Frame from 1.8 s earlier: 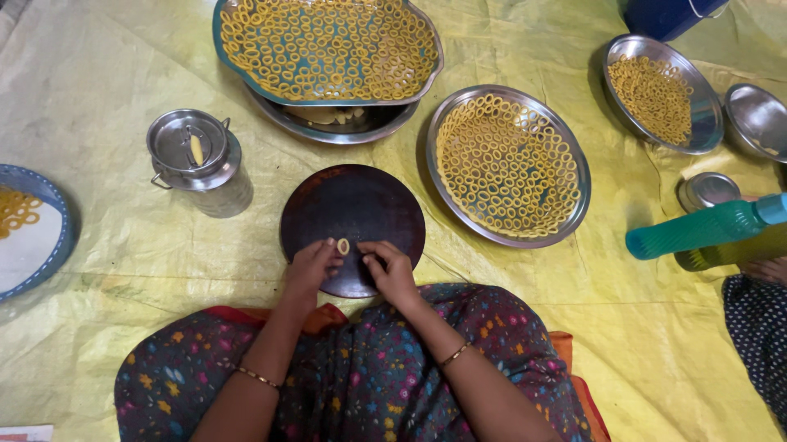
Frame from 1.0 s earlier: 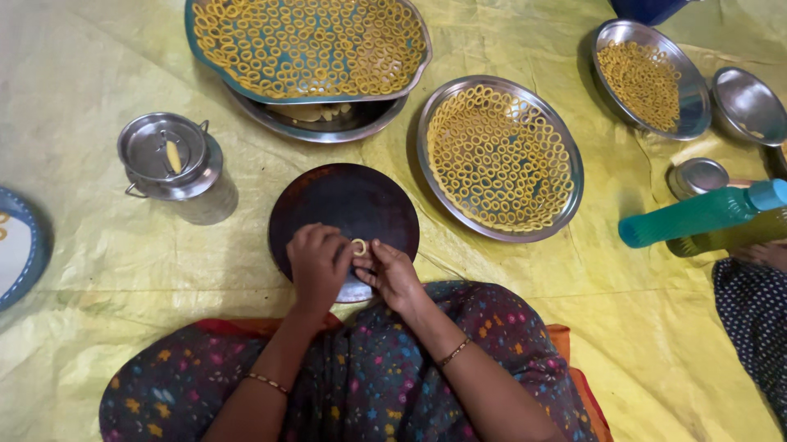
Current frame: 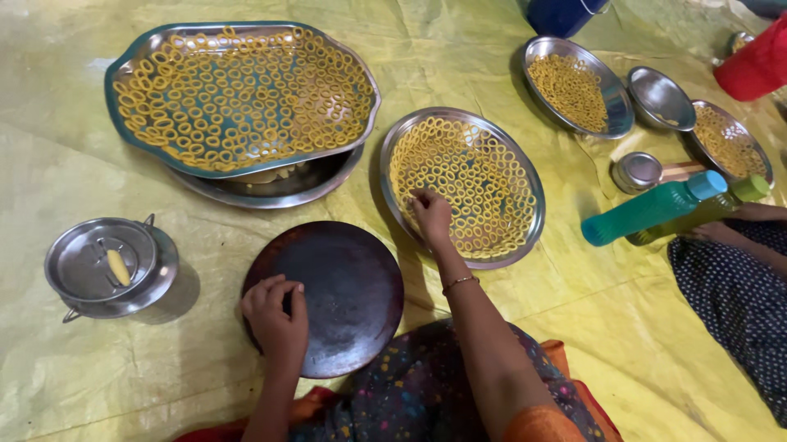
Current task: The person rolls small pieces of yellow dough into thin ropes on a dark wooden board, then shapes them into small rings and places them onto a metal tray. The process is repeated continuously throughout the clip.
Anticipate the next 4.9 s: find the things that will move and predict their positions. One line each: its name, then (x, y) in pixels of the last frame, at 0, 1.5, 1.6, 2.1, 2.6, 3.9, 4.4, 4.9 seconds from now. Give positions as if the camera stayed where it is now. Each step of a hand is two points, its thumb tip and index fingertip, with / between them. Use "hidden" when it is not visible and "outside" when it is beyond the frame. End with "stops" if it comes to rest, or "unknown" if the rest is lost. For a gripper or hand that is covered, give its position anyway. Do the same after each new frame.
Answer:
round steel tray of dough rings: (462, 187) (462, 187) (462, 187) (462, 187) (462, 187) (472, 185) (475, 179) (479, 181)
right hand: (411, 199)/(413, 194) (404, 200)/(405, 199) (401, 202)/(406, 201) (403, 197)/(404, 199) (408, 195)/(407, 191) (453, 251)/(450, 247) (469, 252)/(477, 252) (413, 207)/(412, 198)

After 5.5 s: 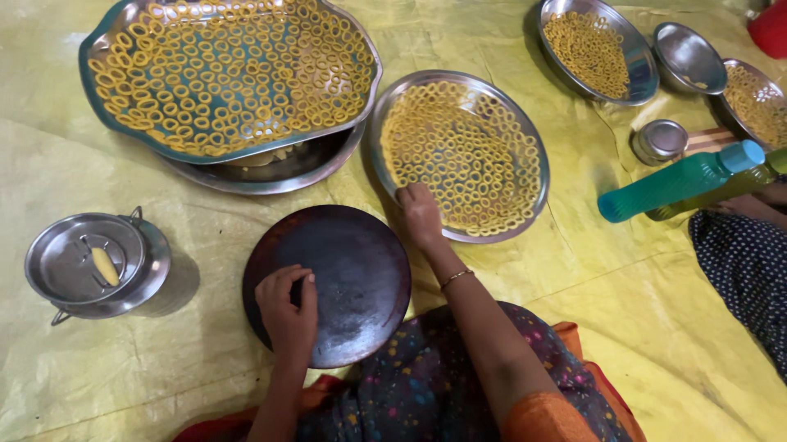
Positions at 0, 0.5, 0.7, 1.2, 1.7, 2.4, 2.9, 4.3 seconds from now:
elongated yellow dough piece: (105, 265) (105, 265) (105, 265) (157, 254) (206, 243) (363, 280) hidden (337, 268)
left hand: (310, 279)/(306, 272) (311, 280)/(308, 277) (305, 277)/(306, 276) (299, 280)/(303, 277) (300, 276)/(303, 272) (284, 283)/(287, 278) (287, 284)/(294, 279) (279, 279)/(286, 275)
right hand: (397, 205)/(398, 195) (370, 202)/(373, 193) (289, 217)/(283, 196) (105, 280)/(101, 250) (211, 259)/(207, 228) (368, 273)/(366, 265) (326, 266)/(351, 228) (314, 229)/(332, 187)

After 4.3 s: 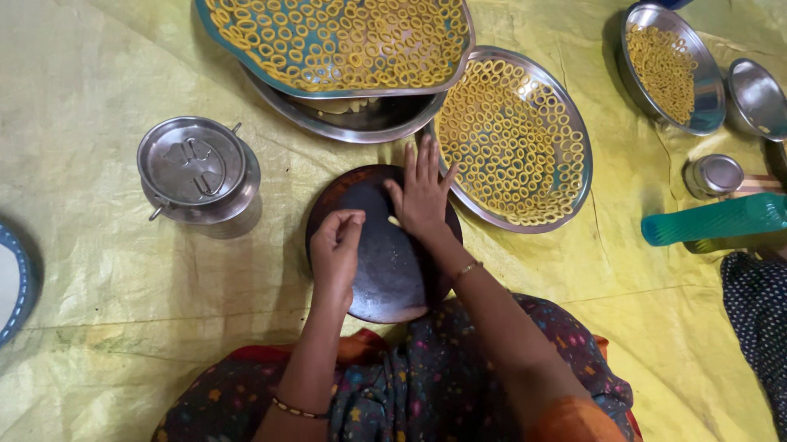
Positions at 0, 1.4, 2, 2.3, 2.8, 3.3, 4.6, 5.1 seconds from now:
round steel tray of dough rings: (508, 139) (508, 139) (508, 139) (508, 143) (520, 136) (526, 129) stops
elongated yellow dough piece: (401, 223) (398, 263) (396, 263) (396, 263) (396, 263) (394, 261) (394, 221) (406, 268)
right hand: (386, 181)/(413, 144) (342, 286)/(356, 235) (417, 216)/(438, 185) (468, 212)/(468, 210) (502, 208)/(506, 210) (368, 290)/(392, 242) (379, 194)/(397, 157) (363, 308)/(368, 252)

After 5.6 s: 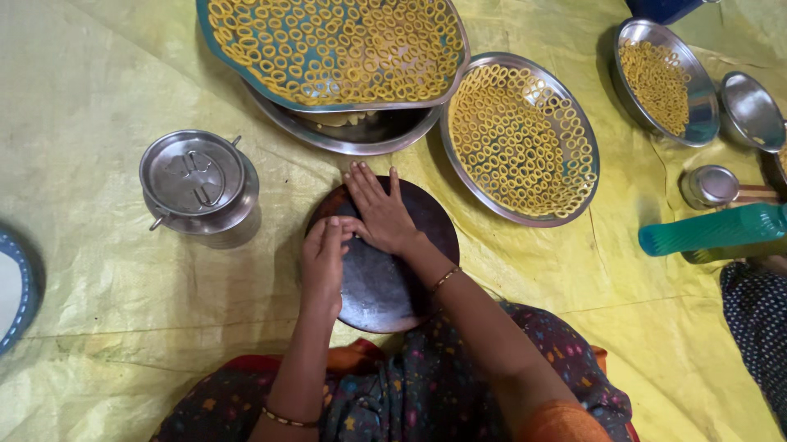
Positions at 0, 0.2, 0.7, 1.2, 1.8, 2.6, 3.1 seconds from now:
elongated yellow dough piece: (399, 258) (398, 252) (390, 252) (393, 279) (389, 245) (354, 244) (386, 245)
left hand: (335, 220)/(352, 222) (331, 219)/(349, 219) (328, 218)/(346, 218) (321, 216)/(342, 215) (313, 215)/(333, 214) (311, 218)/(332, 215) (387, 260)/(379, 234)
right hand: (342, 223)/(349, 174) (341, 274)/(339, 222) (333, 244)/(335, 196) (333, 323)/(332, 267) (321, 225)/(314, 177) (334, 220)/(329, 171) (430, 294)/(455, 253)

